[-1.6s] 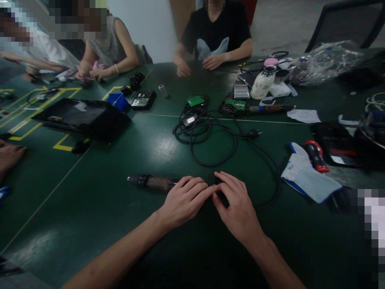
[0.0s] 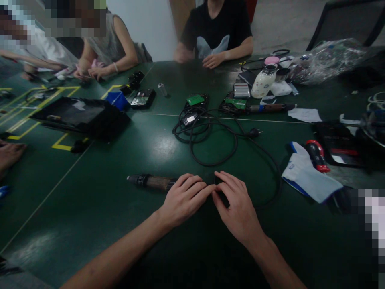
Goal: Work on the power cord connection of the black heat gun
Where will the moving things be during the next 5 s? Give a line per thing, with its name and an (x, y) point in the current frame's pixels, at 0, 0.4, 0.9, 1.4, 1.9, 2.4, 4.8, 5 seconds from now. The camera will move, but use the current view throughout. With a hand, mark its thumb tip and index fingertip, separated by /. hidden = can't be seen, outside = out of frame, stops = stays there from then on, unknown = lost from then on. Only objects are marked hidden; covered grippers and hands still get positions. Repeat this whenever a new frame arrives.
left hand: (207, 195)/(216, 187) (207, 196)/(217, 188) (206, 196)/(216, 189) (206, 190)/(207, 181) (206, 189)/(206, 184) (204, 194)/(209, 186) unknown

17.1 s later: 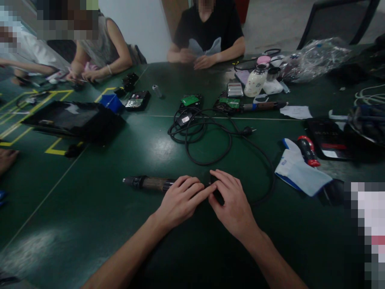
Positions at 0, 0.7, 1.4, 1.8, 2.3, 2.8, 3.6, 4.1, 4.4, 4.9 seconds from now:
left hand: (201, 195)/(216, 186) (202, 194)/(215, 185) (203, 195)/(215, 185) (202, 194)/(215, 184) (203, 193)/(213, 181) (202, 190)/(210, 178) (203, 192)/(213, 181) stops

